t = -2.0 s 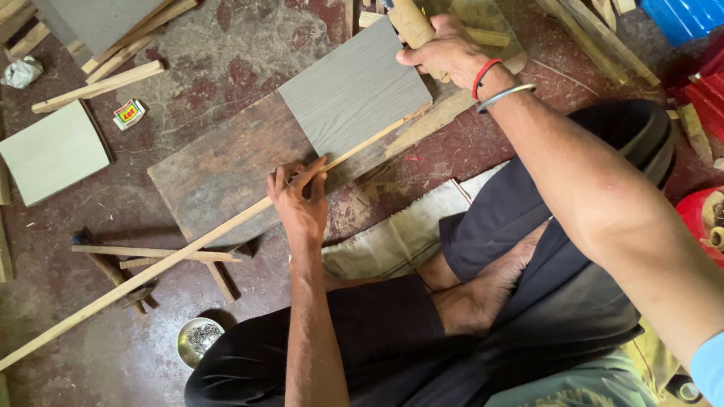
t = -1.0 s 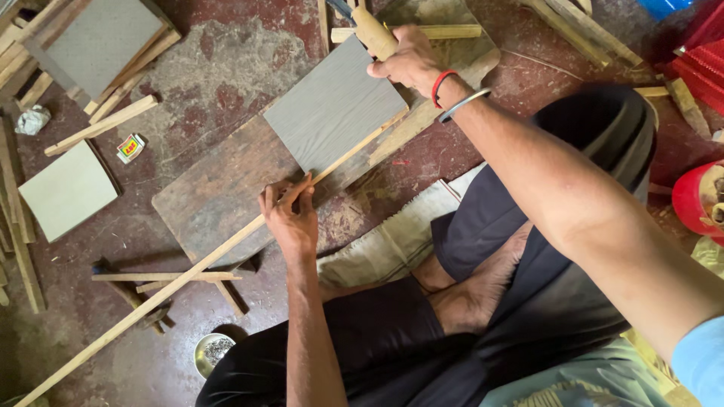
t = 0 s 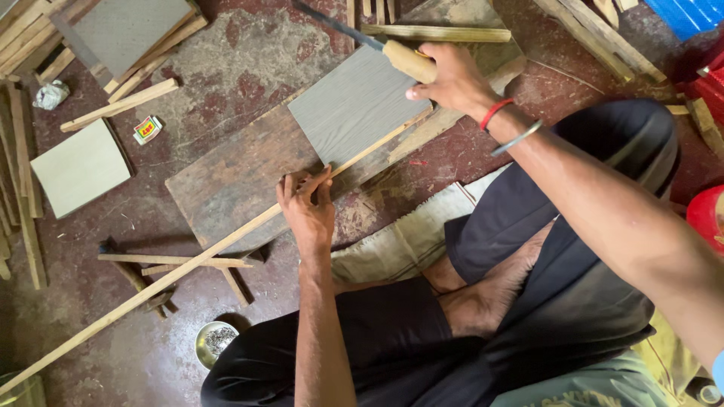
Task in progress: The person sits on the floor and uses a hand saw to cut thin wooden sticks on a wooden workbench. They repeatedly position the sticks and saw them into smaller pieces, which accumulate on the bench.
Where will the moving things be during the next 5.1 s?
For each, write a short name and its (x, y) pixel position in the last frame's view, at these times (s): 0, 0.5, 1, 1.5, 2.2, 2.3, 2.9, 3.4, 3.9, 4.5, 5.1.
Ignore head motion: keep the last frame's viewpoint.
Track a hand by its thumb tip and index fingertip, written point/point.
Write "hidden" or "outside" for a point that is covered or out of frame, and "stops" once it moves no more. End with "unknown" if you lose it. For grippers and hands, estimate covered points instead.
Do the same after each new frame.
hand saw with wooden handle: (382, 47) (404, 51) (416, 43) (412, 39) (414, 40) (411, 43) (350, 182) (354, 202) (363, 202) (368, 209) (368, 216)
long thin wooden strip: (217, 248) (218, 241) (206, 246) (216, 236) (213, 238) (214, 237) (231, 220) (240, 207) stops
left hand: (328, 180)/(327, 168) (333, 173)/(333, 160) (332, 167)/(331, 156) (351, 176)/(341, 153) (385, 194)/(335, 159) (387, 194)/(337, 158) (396, 181)/(343, 153) (404, 171)/(407, 176) (404, 176)/(396, 172) (403, 165)/(400, 169) (402, 175)/(388, 167)
right hand: (408, 97)/(421, 59) (422, 97)/(435, 66) (429, 91)/(446, 60) (426, 86)/(446, 64) (429, 86)/(446, 65) (420, 88)/(435, 69) (380, 216)/(368, 174) (390, 251)/(371, 201) (399, 255)/(382, 204) (408, 264)/(387, 213) (407, 273)/(385, 219)

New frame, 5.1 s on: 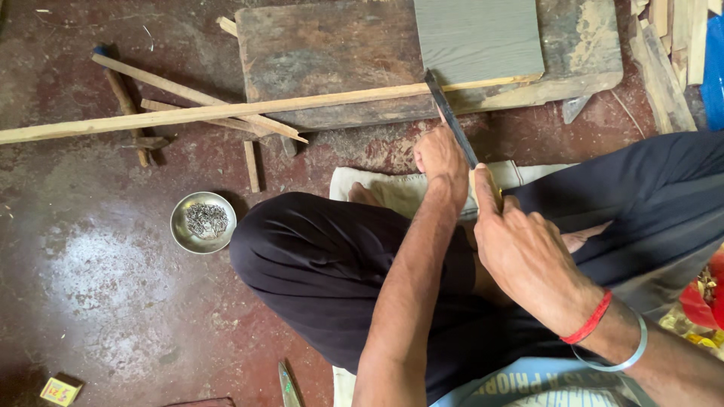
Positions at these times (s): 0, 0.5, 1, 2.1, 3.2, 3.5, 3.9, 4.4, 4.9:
hand saw with wooden handle: (469, 154) (524, 145) (562, 140) (514, 120) (469, 100) (511, 95) (506, 93) (503, 89) (500, 92)
long thin wooden strip: (269, 106) (271, 100) (253, 111) (337, 106) (337, 106) (358, 103) (368, 98) stops
left hand: (447, 151)/(436, 139) (436, 150)/(431, 89) (422, 126)/(411, 84) (431, 113)/(432, 96) (434, 113)/(443, 91) (465, 102)/(471, 83) (474, 97)/(475, 83) stops
right hand: (485, 221)/(487, 162) (541, 218)/(550, 143) (576, 192)/(590, 150) (510, 150)/(515, 130) (476, 118)/(469, 115) (500, 115)/(505, 117) (503, 117)/(513, 112) (499, 112)/(509, 110) (494, 115)/(503, 110)

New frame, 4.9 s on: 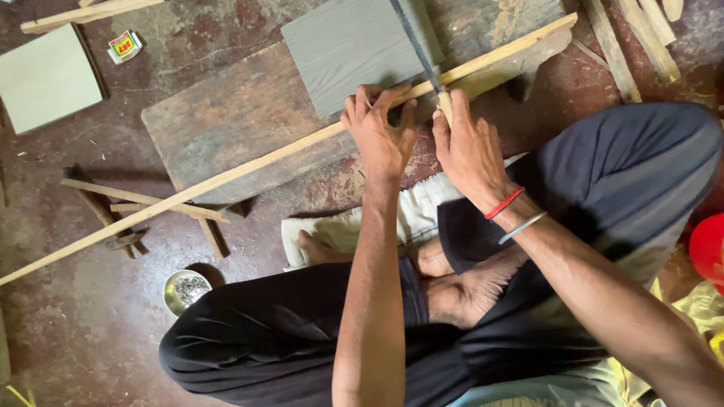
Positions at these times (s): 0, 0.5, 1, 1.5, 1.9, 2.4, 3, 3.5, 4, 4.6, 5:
long thin wooden strip: (288, 149) (272, 165) (277, 151) (297, 145) (294, 135) (296, 143) (295, 144) (298, 142) (296, 144) stops
left hand: (412, 104)/(406, 86) (410, 103)/(404, 95) (404, 107)/(402, 88) (413, 98)/(410, 83) (406, 104)/(409, 86) (409, 98)/(409, 84) (407, 92)/(406, 85) (412, 92)/(406, 85) (411, 91)/(407, 85) (408, 96)/(407, 87) (407, 88)/(404, 81)
right hand: (437, 115)/(448, 104) (432, 117)/(435, 108) (443, 104)/(448, 108) (447, 108)/(458, 114) (441, 105)/(453, 125) (451, 111)/(455, 117) (445, 110)/(450, 117) (447, 110)/(451, 119) stops

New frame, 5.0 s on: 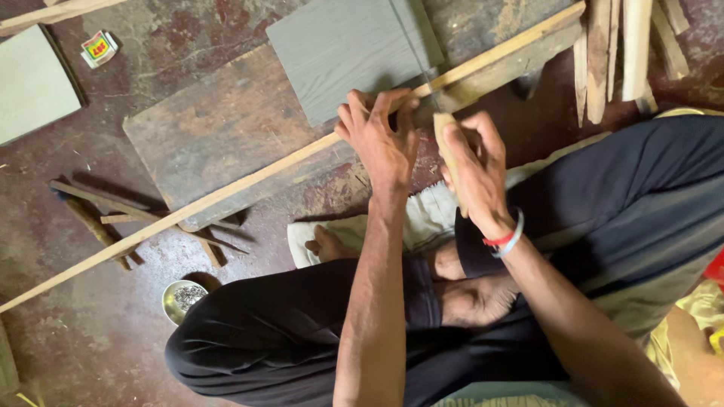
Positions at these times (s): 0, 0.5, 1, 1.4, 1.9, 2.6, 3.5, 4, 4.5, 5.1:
hand saw with wooden handle: (437, 102) (438, 92) (443, 128) (434, 113) (445, 134) (430, 90) (431, 87) (446, 145) (440, 139) (439, 148)
long thin wooden strip: (292, 159) (285, 166) (283, 175) (288, 168) (283, 173) (276, 170) (273, 174) (275, 183) (269, 183) (278, 182)
left hand: (410, 101)/(406, 95) (409, 116)/(407, 96) (413, 113)/(409, 95) (414, 122)/(410, 100) (416, 115)/(409, 101) (420, 145)/(412, 113) (422, 147)/(413, 119) (421, 147)/(415, 114) (413, 126)/(406, 115) (291, 69)/(266, 38)
right hand: (447, 126)/(452, 137) (455, 132)/(460, 143) (443, 127)/(453, 147) (440, 142)/(449, 158) (450, 140)/(456, 152) (444, 119)/(450, 136) (450, 132)/(452, 138) (452, 160)/(460, 174) (452, 182)/(454, 167) (452, 185)/(450, 170)

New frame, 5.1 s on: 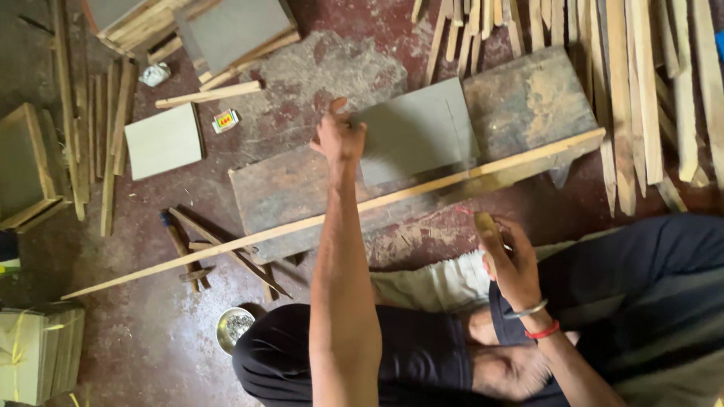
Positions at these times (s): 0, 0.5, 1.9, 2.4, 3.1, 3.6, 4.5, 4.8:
hand saw with wooden handle: (477, 203) (480, 201) (469, 142) (475, 172) (467, 180) (474, 185) (471, 171) (455, 155)
long thin wooden strip: (334, 213) (334, 213) (337, 198) (332, 212) (328, 198) (335, 203) (331, 207) (324, 205)
grey wood-grain panel: (412, 131) (327, 76) stops
left hand: (360, 130)/(346, 107) (407, 162)/(394, 143) (451, 175)/(437, 164) (442, 169)/(433, 155) (444, 165)/(424, 159) (445, 162)/(427, 160) (439, 167)/(424, 159) (433, 171)/(415, 166)
right hand: (487, 236)/(486, 225) (489, 232)/(488, 220) (479, 176)/(484, 183) (480, 191)/(481, 203) (480, 211)/(481, 216) (480, 196)/(481, 202) (480, 194)/(479, 199) (467, 186)/(465, 193)

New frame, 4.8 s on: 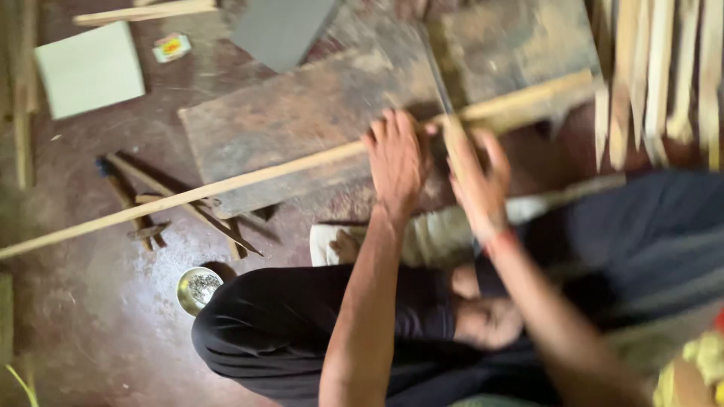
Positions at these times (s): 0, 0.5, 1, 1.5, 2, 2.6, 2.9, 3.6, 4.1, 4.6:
hand saw with wooden handle: (448, 111) (469, 165) (459, 134) (456, 114) (459, 103) (444, 146) (465, 155) (462, 113) (464, 141) (470, 152)
long thin wooden strip: (296, 166) (303, 169) (306, 152) (313, 157) (306, 156) (295, 161) (294, 159) (309, 165) (304, 168) (302, 159)
left hand: (420, 128)/(400, 121) (434, 121)/(412, 109) (437, 120)/(418, 114) (439, 144)/(422, 132) (434, 129)/(411, 105) (431, 119)/(413, 118) (433, 121)/(410, 114) (436, 144)/(413, 113) (425, 124)/(411, 118) (435, 119)/(417, 112)
right hand: (459, 146)/(456, 153) (469, 171)/(471, 186) (467, 163)/(463, 163) (470, 155)/(468, 165) (473, 150)/(472, 154) (458, 187)/(463, 191) (479, 190)/(479, 189) (468, 141)/(466, 152) (466, 159)/(465, 166) (475, 167)/(476, 180)

